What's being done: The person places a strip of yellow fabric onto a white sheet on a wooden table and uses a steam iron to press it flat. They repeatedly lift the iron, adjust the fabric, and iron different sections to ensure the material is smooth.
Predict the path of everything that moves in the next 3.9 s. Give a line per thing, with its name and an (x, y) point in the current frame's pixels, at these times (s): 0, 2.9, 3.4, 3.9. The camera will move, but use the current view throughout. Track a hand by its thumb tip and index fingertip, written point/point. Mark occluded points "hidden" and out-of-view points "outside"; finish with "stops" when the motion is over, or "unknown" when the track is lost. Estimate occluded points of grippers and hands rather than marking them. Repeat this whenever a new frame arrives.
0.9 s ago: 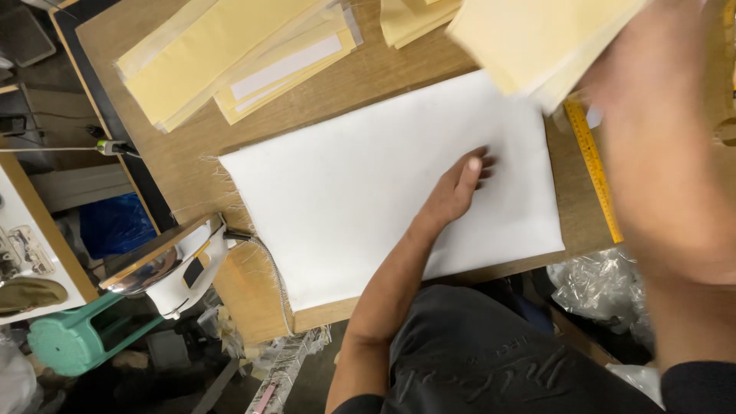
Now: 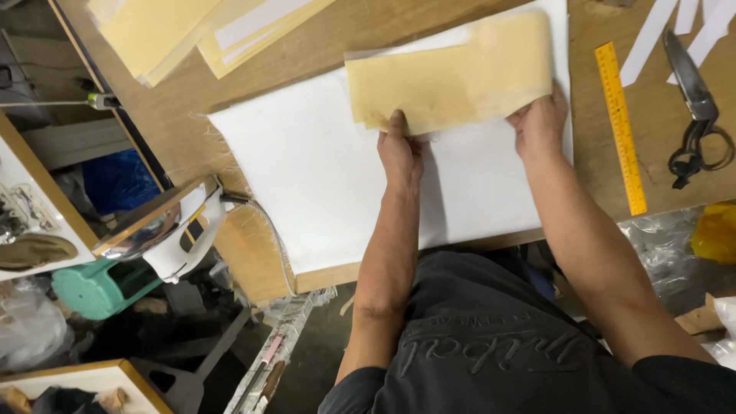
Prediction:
stack of yellow fabric strips: (449, 80) (442, 15) (427, 28) (422, 28)
left hand: (399, 112)/(397, 108) (377, 65)/(377, 73) (368, 82)/(360, 76) (358, 89)/(356, 97)

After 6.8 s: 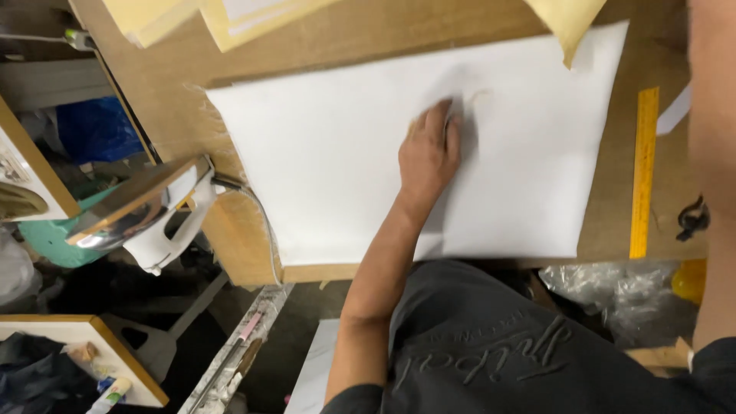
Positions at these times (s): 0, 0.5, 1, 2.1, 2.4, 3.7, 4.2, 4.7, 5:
white and chrome iron: (155, 216) (155, 216) (155, 216) (155, 216) (155, 216) (161, 172) (311, 220) (381, 208) (424, 202)
yellow fabric strip: hidden hidden (558, 212) (386, 216) (376, 210) (385, 203) stops
small yellow fabric scrap: (478, 97) (413, 127) (317, 300) stops
left hand: (452, 121)/(448, 105) (429, 150)/(439, 147) (384, 298)/(377, 310) (333, 216)/(334, 217) (298, 211)/(304, 212) (177, 209)/(167, 206) (315, 249)/(292, 235) (396, 231)/(364, 217) (443, 228)/(408, 210)

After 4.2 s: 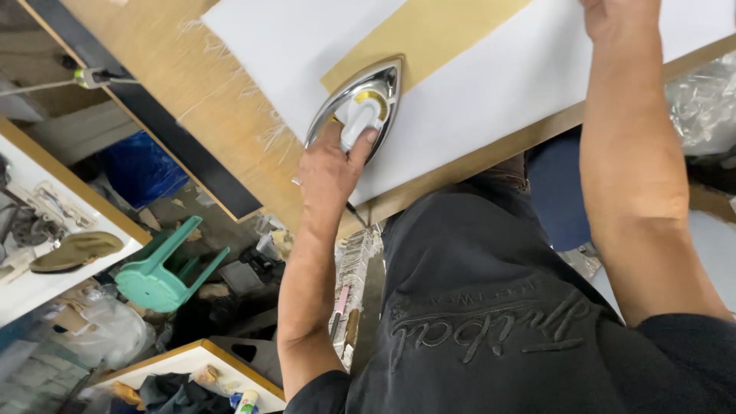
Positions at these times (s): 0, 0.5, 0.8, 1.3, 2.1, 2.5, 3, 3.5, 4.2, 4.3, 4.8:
white and chrome iron: (359, 113) (438, 47) (495, 0) outside (388, 52) (318, 108) (370, 75) outside (441, 39) (391, 78) (335, 126)
left hand: (376, 133)/(343, 136) (469, 57)/(420, 65) (535, 14)/(475, 21) outside (416, 47)/(380, 74) (324, 110)/(305, 120) (390, 85)/(355, 101) outside (483, 45)/(438, 56) (423, 83)/(385, 99) (354, 138)/(322, 146)

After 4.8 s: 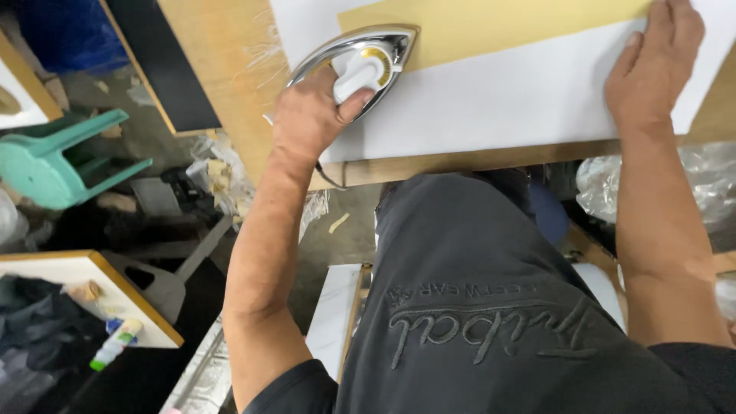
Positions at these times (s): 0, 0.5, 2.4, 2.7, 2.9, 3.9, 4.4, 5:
white and chrome iron: (351, 75) (572, 18) outside outside (145, 2) (157, 33) stops
left hand: (368, 95)/(328, 90) (613, 55)/(556, 34) outside (153, 6)/outside (187, 37)/(197, 32) (380, 106)/(369, 90) outside outside
right hand: (642, 35)/outside (709, 63)/(708, 42) (705, 22)/(710, 13) (707, 12)/outside (704, 11)/outside unknown

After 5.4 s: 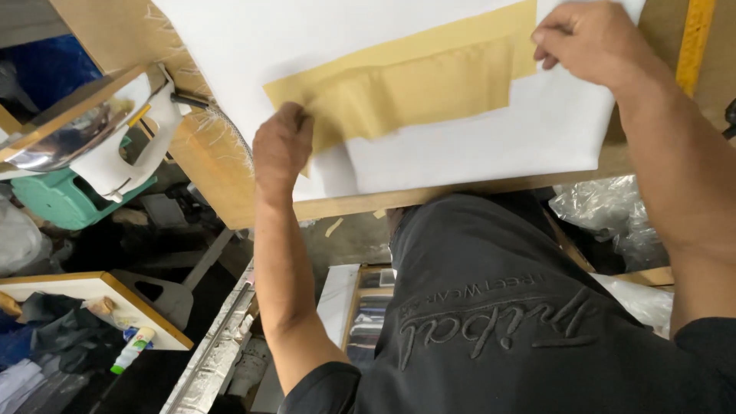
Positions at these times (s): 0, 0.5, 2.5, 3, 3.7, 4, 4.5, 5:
white and chrome iron: (101, 132) (101, 132) (171, 111) (348, 113) (469, 72) (507, 50) (418, 79) (286, 116)
yellow fabric strip: (408, 94) (383, 105) (372, 172) stops
left hand: (308, 121)/(305, 126) (286, 138)/(285, 145) (185, 139)/(165, 140) (369, 141)/(335, 125) (495, 100)/(449, 93) (534, 72)/(496, 56) (453, 71)/(415, 65) (288, 105)/(274, 106)
right hand: (540, 41)/(536, 56) (490, 62)/(504, 55) unknown

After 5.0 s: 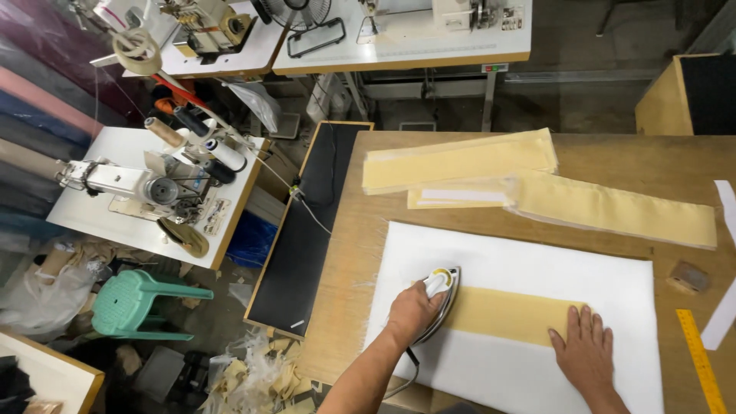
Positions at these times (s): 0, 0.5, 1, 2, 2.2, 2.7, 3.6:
white and chrome iron: (432, 301) (421, 304) (498, 322) (549, 323) (506, 318) (427, 303) (528, 326)
left hand: (445, 293)/(426, 295) (434, 300)/(416, 295) (524, 320)/(497, 309) (572, 324)/(541, 315) (527, 316)/(498, 309) (436, 299)/(417, 295) (542, 343)/(517, 324)
right hand: (551, 335)/(575, 308) (552, 328)/(577, 303) (581, 356)/(608, 338) (610, 393)/(632, 373) (583, 371)/(604, 349) (547, 341)/(573, 318) (617, 412)/(646, 395)

